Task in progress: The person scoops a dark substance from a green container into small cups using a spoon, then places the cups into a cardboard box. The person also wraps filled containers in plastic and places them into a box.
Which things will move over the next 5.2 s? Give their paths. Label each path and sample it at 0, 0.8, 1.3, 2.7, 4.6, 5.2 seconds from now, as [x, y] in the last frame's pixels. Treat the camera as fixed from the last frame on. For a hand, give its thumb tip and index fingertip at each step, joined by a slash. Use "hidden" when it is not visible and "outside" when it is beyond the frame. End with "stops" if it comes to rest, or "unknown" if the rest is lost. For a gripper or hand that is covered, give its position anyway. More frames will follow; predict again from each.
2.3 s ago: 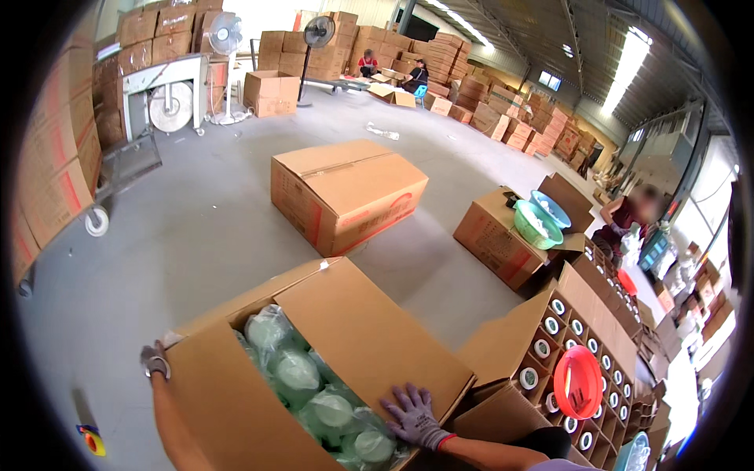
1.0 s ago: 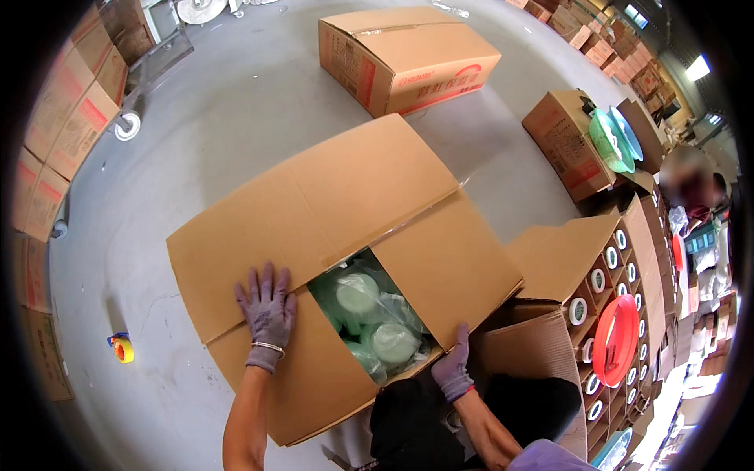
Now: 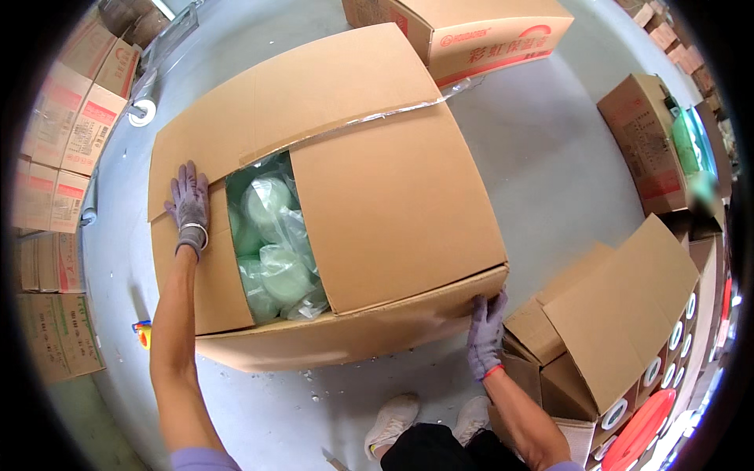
cardboard carton with red print: [330, 206] [218, 193] [215, 173] [204, 157] [204, 157] [223, 160]
blue and orange tape dispenser: [143, 334] [143, 334] [143, 334] [167, 163] [173, 245] [167, 241]
left hand: [203, 178]/[189, 164] [218, 188]/[204, 168] [216, 204]/[224, 200] [170, 177]/[180, 186] [196, 237]/[195, 244] [185, 219]/[189, 218]
right hand: [476, 294]/[488, 282] [650, 338]/[599, 280] [270, 222]/[316, 163] [267, 185]/[277, 155] [356, 166]/[395, 146] [497, 143]/[509, 159]

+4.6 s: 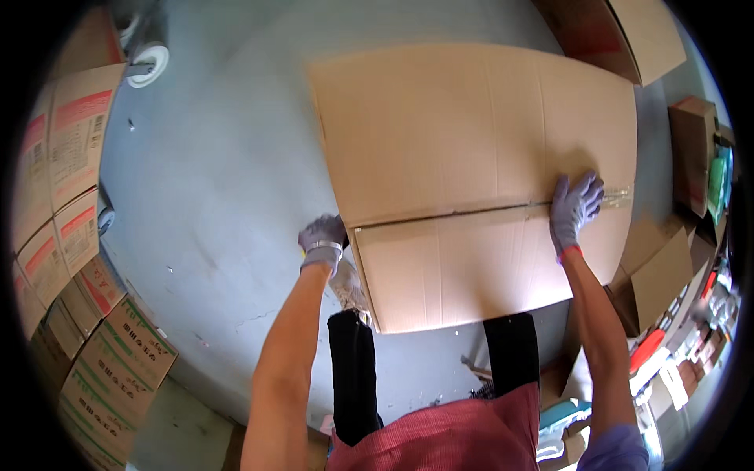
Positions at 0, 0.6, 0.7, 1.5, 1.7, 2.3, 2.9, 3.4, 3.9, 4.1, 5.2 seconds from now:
cardboard carton with red print: [477, 194] [485, 187] [482, 185] [473, 225] outside hidden hidden outside hidden hidden hidden
blue and orange tape dispenser: [318, 245] [289, 237] stops
left hand: [341, 223]/[334, 228] [342, 217]/[336, 207] [334, 217]/[333, 206] [271, 223]/[292, 219] [213, 213]/[249, 193] [211, 130]/[229, 91] [221, 33]/[235, 25] [177, 1]/[211, 2] [105, 23]/[135, 7] [104, 14]/outside outside
right hand: [560, 176]/[593, 173] [636, 180]/[630, 177] [646, 191]/[638, 186] [687, 263]/[679, 257] unknown

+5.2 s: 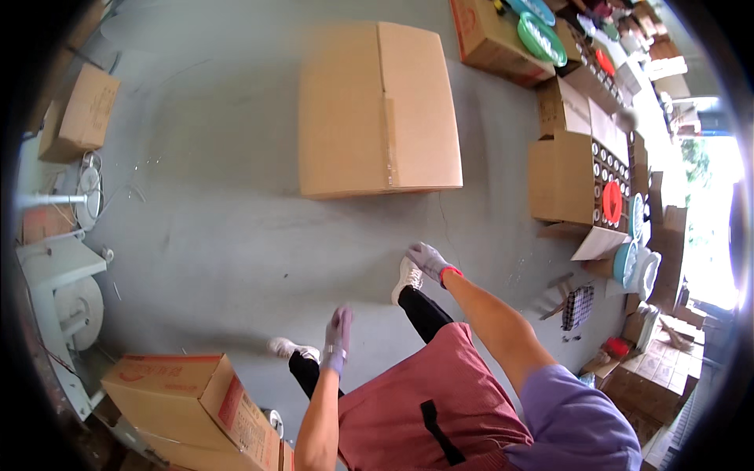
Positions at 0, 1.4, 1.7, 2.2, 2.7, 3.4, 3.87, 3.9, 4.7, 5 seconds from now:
cardboard carton of green flasks: [379, 108] [389, 95] [392, 98] [443, 174] [415, 203] [433, 187] [490, 245] [494, 245] [531, 257] [555, 257]
left hand: [346, 308]/[347, 303] [292, 193]/[285, 191] [285, 187]/[283, 181] [264, 143]/[259, 131] [308, 87]/[302, 84] [382, 108]/[380, 104] [543, 200]/[544, 200] [548, 209]/[549, 207] [508, 242]/[507, 233] [521, 133]/[535, 136]
right hand: [407, 252]/[411, 249] [490, 158]/[498, 136] [491, 161]/[494, 147] [482, 331]/[479, 328] [444, 306]/[436, 303] [480, 255]/[479, 250] [428, 320]/[423, 310] [429, 314]/[422, 304] [515, 289]/[516, 293] [520, 373]/[529, 371]

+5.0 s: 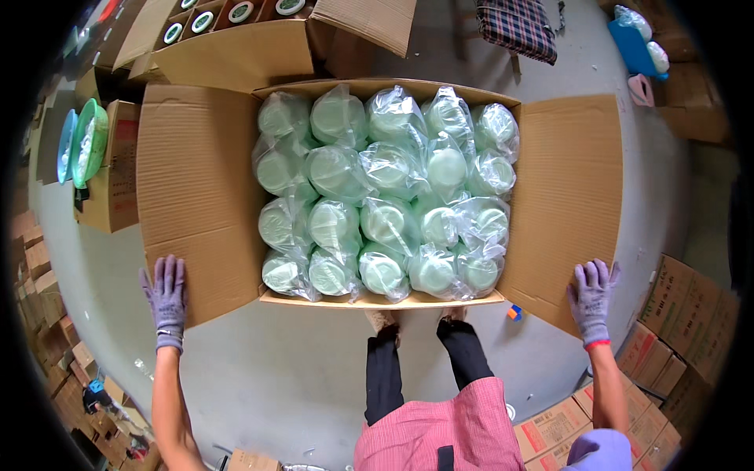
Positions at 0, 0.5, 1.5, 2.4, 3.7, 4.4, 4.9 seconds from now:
clear plastic bag: [495, 130] [495, 130] [495, 130] [495, 130] [495, 130] [521, 138] [528, 188]
clear plastic bag: [450, 118] [450, 118] [450, 118] [450, 118] [450, 118] [450, 118] [501, 144]
left hand: [185, 281]/[178, 256] [232, 234]/[239, 234] [493, 343]/[485, 342] [469, 143]/[467, 153] [475, 163]/[479, 193] [529, 199]/[525, 201] [495, 187]/[486, 203]
right hand: [573, 286]/[581, 271] [525, 241]/[505, 243] [585, 168]/[579, 173] outside outside [499, 79]/[473, 98] [462, 114]/[445, 133]

